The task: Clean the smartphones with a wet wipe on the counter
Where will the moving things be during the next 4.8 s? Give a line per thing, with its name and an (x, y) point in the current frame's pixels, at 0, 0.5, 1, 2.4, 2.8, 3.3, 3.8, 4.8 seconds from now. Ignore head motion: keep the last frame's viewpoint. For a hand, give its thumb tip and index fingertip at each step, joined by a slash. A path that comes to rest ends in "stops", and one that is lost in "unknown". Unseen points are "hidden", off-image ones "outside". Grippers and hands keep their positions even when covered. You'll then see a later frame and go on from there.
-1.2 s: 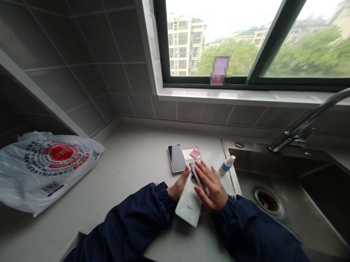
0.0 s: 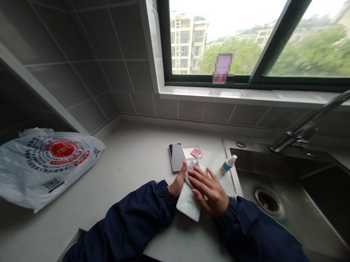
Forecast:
white smartphone: (192, 193) (192, 196) (191, 194) (190, 192) (191, 194) (189, 183) (189, 182) (191, 186)
white wet wipe: (191, 175) (195, 173) (197, 175) (189, 187) (193, 178) (186, 188) (187, 198) (197, 178)
left hand: (185, 161)/(202, 169) (189, 162)/(208, 168) (187, 162)/(210, 174) (184, 160)/(203, 171) (188, 161)/(208, 168) (178, 157)/(202, 164) (177, 157)/(205, 166) (188, 183)/(200, 170)
right hand: (197, 191)/(188, 178) (199, 185)/(194, 169) (204, 181)/(198, 169) (196, 193)/(190, 180) (197, 186)/(195, 167) (193, 198)/(186, 181) (192, 204)/(184, 202) (203, 183)/(196, 177)

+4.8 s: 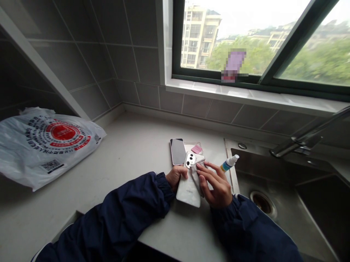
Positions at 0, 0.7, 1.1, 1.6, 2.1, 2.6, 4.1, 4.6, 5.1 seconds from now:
white smartphone: (190, 180) (190, 178) (190, 185) (190, 186) (190, 184) (190, 174) (193, 188) (190, 170) (187, 161)
white wet wipe: (197, 173) (192, 184) (195, 169) (194, 165) (187, 177) (186, 186) (191, 176) (187, 178) (199, 173)
left hand: (187, 177)/(201, 167) (188, 176)/(199, 165) (191, 177)/(198, 170) (190, 156)/(210, 163) (181, 153)/(203, 166) (174, 149)/(201, 161) (185, 155)/(207, 165) (174, 149)/(199, 159) (172, 146)/(195, 155)
right hand: (203, 178)/(196, 172) (198, 186)/(192, 184) (203, 176)/(199, 164) (199, 179)/(199, 161) (191, 191)/(186, 173) (193, 197)/(185, 190) (195, 187)/(191, 169) (188, 198)/(187, 177) (200, 181)/(195, 172)

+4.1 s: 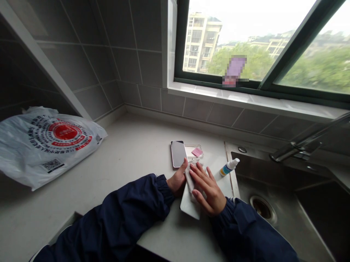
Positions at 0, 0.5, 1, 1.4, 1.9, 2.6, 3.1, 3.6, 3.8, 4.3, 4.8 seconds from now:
white smartphone: (193, 191) (190, 173) (188, 163) (199, 156) (201, 159) (202, 161) (202, 161) (201, 160) (201, 160) (197, 155) (195, 156)
pink-edged smartphone: (178, 154) (178, 154) (178, 154) (178, 154) (178, 154) (181, 155) (181, 154) (179, 148) (175, 147) (175, 152) (178, 155)
white wet wipe: (191, 178) (188, 180) (199, 176) (197, 179) (198, 180) (200, 180) (200, 179) (199, 179) (198, 177) (195, 171) (197, 182)
left hand: (186, 158)/(207, 168) (175, 151)/(199, 162) (173, 149)/(195, 157) (179, 151)/(184, 142) (181, 150)/(182, 146) (182, 157)/(173, 143) (183, 154)/(169, 144) (178, 151)/(177, 144) (174, 149)/(174, 142) (172, 146)/(180, 144) (172, 145)/(184, 145)
right hand: (195, 190)/(191, 171) (188, 201)/(187, 180) (200, 184)/(196, 175) (205, 174)/(205, 170) (206, 169)/(207, 168) (207, 168)/(208, 168) (207, 168)/(208, 169) (207, 168)/(207, 169) (206, 168)/(207, 169) (199, 162)/(202, 164) (202, 169)/(204, 164)

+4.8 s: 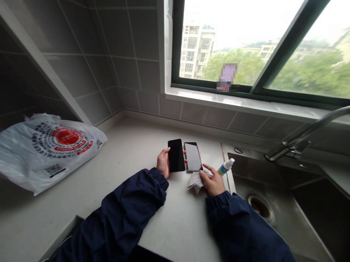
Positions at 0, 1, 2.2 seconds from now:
pink-edged smartphone: (176, 156) (190, 170) (190, 177)
white wet wipe: (195, 183) (202, 166) (210, 166)
left hand: (171, 148)/(182, 147) (183, 157)/(197, 160) (187, 160)/(201, 163)
right hand: (200, 170)/(202, 165) (205, 170)/(205, 165) (212, 171)/(213, 170)

